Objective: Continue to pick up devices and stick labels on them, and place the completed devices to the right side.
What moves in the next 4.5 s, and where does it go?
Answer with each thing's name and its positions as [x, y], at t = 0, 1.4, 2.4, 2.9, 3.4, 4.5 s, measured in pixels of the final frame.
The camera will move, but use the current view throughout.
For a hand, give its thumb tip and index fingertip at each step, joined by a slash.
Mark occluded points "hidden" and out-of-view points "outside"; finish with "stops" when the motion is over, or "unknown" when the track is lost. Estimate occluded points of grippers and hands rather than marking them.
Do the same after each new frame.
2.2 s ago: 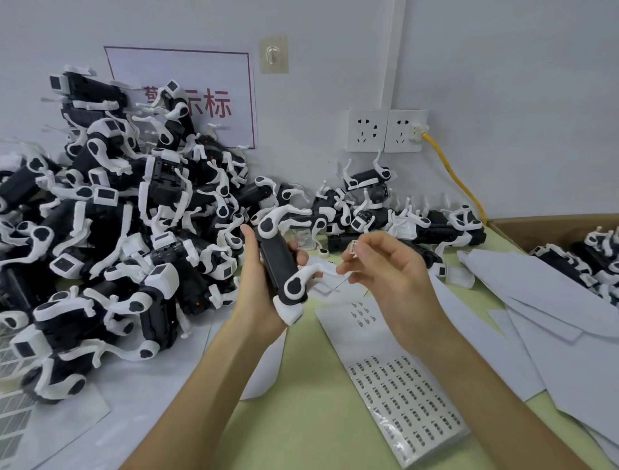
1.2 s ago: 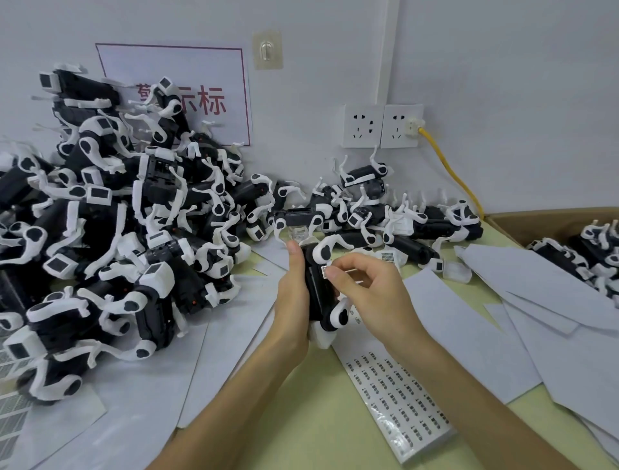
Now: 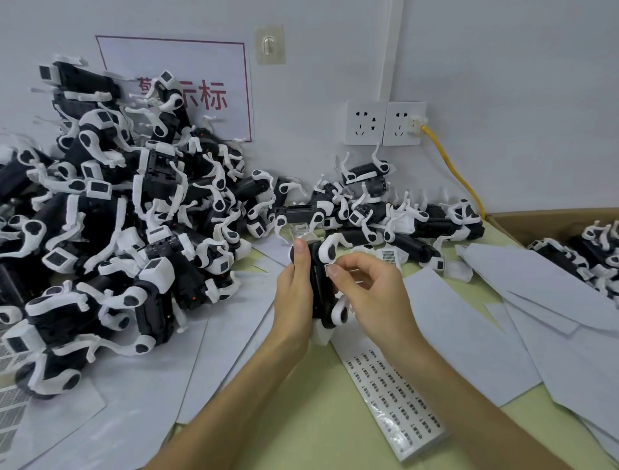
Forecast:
black and white robot dog toy: [322, 286] [323, 287] [326, 293] [325, 289] [344, 297] hidden
small printed label sticker: [327, 268] [326, 268] [330, 268] [331, 268] [368, 291] hidden
left hand: [302, 238]/[337, 258] [301, 231]/[342, 259] [309, 236]/[354, 274] [308, 230]/[345, 279] [343, 267]/[374, 300] [342, 283]/[351, 301]
right hand: [331, 266]/[327, 269] [328, 267]/[334, 282] [329, 271]/[340, 285] [357, 268]/[352, 282] [371, 275]/[349, 262] [411, 242]/[402, 237]

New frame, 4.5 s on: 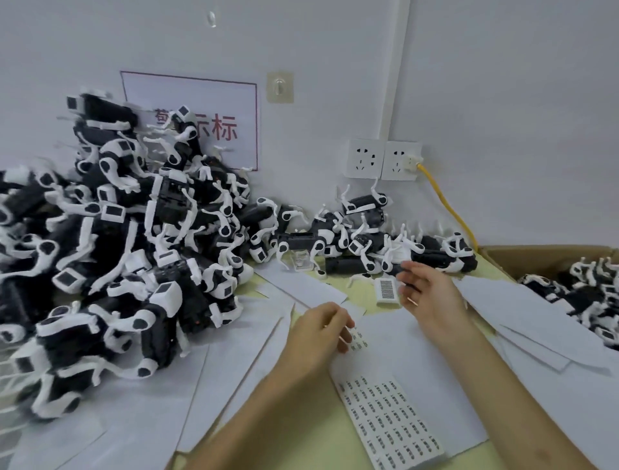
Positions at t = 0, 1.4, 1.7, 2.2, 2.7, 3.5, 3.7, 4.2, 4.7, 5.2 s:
black and white robot dog toy: [302, 240] [361, 298] [346, 299] [300, 269] [300, 276] [317, 290] [319, 292] [326, 296] [322, 292] [321, 291]
white sheet of small labels: [379, 395] [379, 395] [379, 395] [373, 386] [371, 386] [382, 384] [387, 385] [395, 391] [398, 387] [397, 387]
left hand: [341, 311]/[350, 330] [323, 281]/[364, 312] [346, 298]/[353, 306] [327, 278]/[329, 286] [313, 272]/[326, 290] [333, 285]/[340, 307] [337, 291]/[342, 310] [340, 298]/[348, 316] [334, 292]/[350, 306] [332, 290]/[352, 304]
right hand: [408, 273]/[399, 268] [357, 305]/[372, 283] [382, 299]/[350, 275] [346, 332]/[344, 304] [342, 344]/[345, 309] [352, 325]/[346, 293] [350, 318]/[346, 298] [350, 319]/[352, 310] [355, 312]/[351, 300] [356, 309]/[351, 301]

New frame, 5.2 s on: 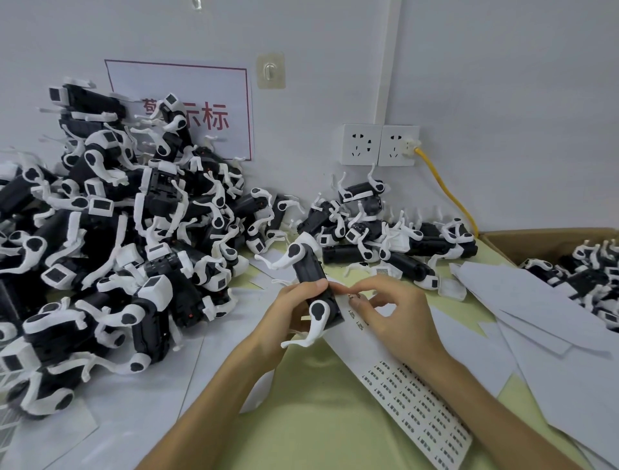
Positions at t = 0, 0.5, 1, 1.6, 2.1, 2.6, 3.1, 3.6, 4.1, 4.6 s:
black and white robot dog toy: [314, 281] [313, 280] [306, 278] [310, 276] [313, 276] [316, 278] [315, 275] [326, 275] [376, 274] [347, 293]
white sheet of small labels: [395, 376] [392, 377] [380, 380] stops
small printed label sticker: hidden [350, 303] [361, 294] [359, 291] [357, 289] hidden hidden hidden hidden hidden
left hand: [326, 280]/[348, 293] [324, 278]/[346, 288] [320, 276]/[332, 287] [321, 275]/[345, 288] [322, 271]/[352, 284] [328, 277]/[344, 288] [317, 258]/[333, 260] [315, 255]/[350, 266] [300, 262]/[304, 278] [354, 297]/[352, 298]
right hand: [352, 298]/[347, 290] [358, 304]/[353, 302] [375, 298]/[359, 291] [367, 291]/[357, 274] [361, 288]/[361, 286] [362, 294]/[363, 295] [342, 302]/[348, 264] [355, 292]/[369, 252] [395, 267]/[416, 238] [376, 269]/[388, 249]

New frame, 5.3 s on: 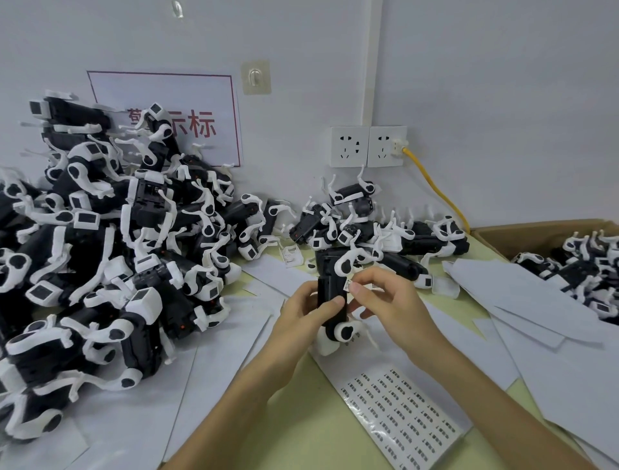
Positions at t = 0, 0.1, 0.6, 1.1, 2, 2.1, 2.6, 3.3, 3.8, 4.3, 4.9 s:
black and white robot dog toy: [334, 298] [334, 299] [335, 303] [335, 303] [335, 301] [336, 300] [336, 301] [348, 307] [344, 305] [341, 305] [341, 319]
small printed label sticker: [347, 285] [347, 286] [350, 289] [350, 290] hidden hidden hidden hidden [354, 289] [349, 286] [358, 307]
left hand: [339, 297]/[340, 288] [340, 298]/[339, 289] [351, 307]/[338, 291] [356, 309]/[337, 291] [358, 312]/[338, 288] [359, 311]/[338, 286] [356, 310]/[337, 287] [355, 300]/[361, 292] [349, 294]/[361, 306] [347, 292]/[359, 306] [315, 280]/[356, 324]
right hand: [350, 285]/[349, 289] [351, 286]/[349, 291] [351, 288]/[352, 295] [351, 289]/[352, 296] [351, 289]/[354, 298] [350, 288]/[352, 297] [349, 289]/[352, 298] [349, 280]/[359, 299] [358, 283]/[371, 308] [355, 286]/[373, 307] [373, 310]/[353, 290]

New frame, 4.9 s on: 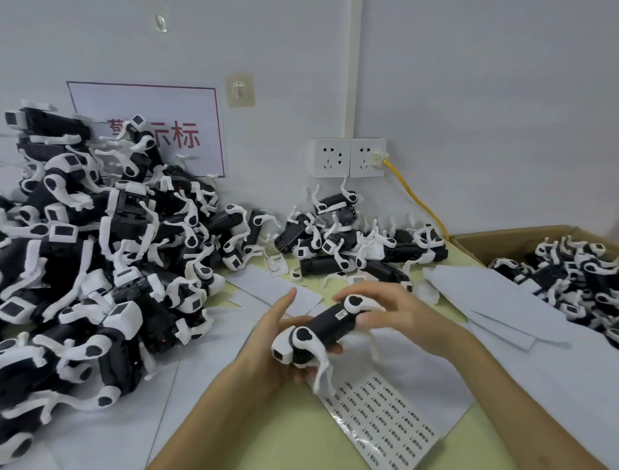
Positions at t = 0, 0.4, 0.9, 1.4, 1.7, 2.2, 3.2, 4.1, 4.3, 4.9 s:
black and white robot dog toy: [325, 328] [460, 212] hidden hidden hidden hidden hidden hidden hidden hidden
black and white robot dog toy: [254, 229] [254, 229] [254, 229] [254, 229] [254, 229] [257, 224] [273, 268] [290, 292] [280, 294] [261, 306]
white sheet of small labels: [359, 392] [359, 392] [359, 392] [359, 392] [359, 392] [359, 392] [359, 392] [359, 392] [359, 392] [338, 378]
left hand: [299, 290]/[340, 333] [267, 284]/[301, 305] [308, 303]/[326, 327] [346, 338]/[350, 344] [358, 359]/[360, 359] [353, 372]/[343, 377] [260, 270]/[314, 280] [286, 271]/[321, 278] [267, 270]/[299, 285] [267, 278]/[278, 290]
right hand: [355, 318]/[336, 298] [465, 242]/[430, 238] [425, 258]/[407, 258] [300, 243]/[303, 227] [257, 242]/[265, 207] [260, 213]/[268, 213] [312, 302]/[327, 251] [306, 310]/[285, 274] [327, 306]/[301, 294] [316, 345]/[311, 295]

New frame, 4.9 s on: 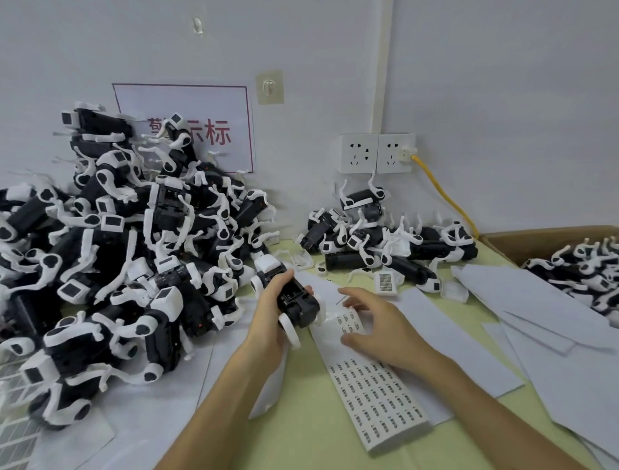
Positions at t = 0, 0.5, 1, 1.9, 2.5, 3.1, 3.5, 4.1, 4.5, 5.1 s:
black and white robot dog toy: [290, 296] [307, 303] [315, 307] [310, 299] [305, 294] [305, 292] [316, 300] [314, 294] [310, 280] [341, 261]
white sheet of small labels: [363, 370] [372, 372] [384, 375] [382, 376] [359, 361] stops
small printed label sticker: hidden hidden hidden [351, 303] [356, 291] [356, 281] [356, 285] hidden hidden hidden
left hand: [296, 269]/[305, 282] [323, 286]/[334, 306] [332, 289]/[345, 302] [321, 279]/[341, 287] [320, 277]/[328, 274] [318, 277]/[331, 276] [330, 285]/[344, 288] [327, 274]/[337, 278] [318, 272]/[335, 276] [326, 280]/[333, 296]
right hand: [341, 337]/[337, 289] [342, 316]/[335, 288] [341, 299]/[344, 297] [353, 306]/[349, 304] [372, 299]/[356, 289] [356, 288]/[356, 272] [357, 288]/[359, 275] [351, 295]/[354, 299] [326, 317]/[348, 262] [367, 273]/[392, 247]

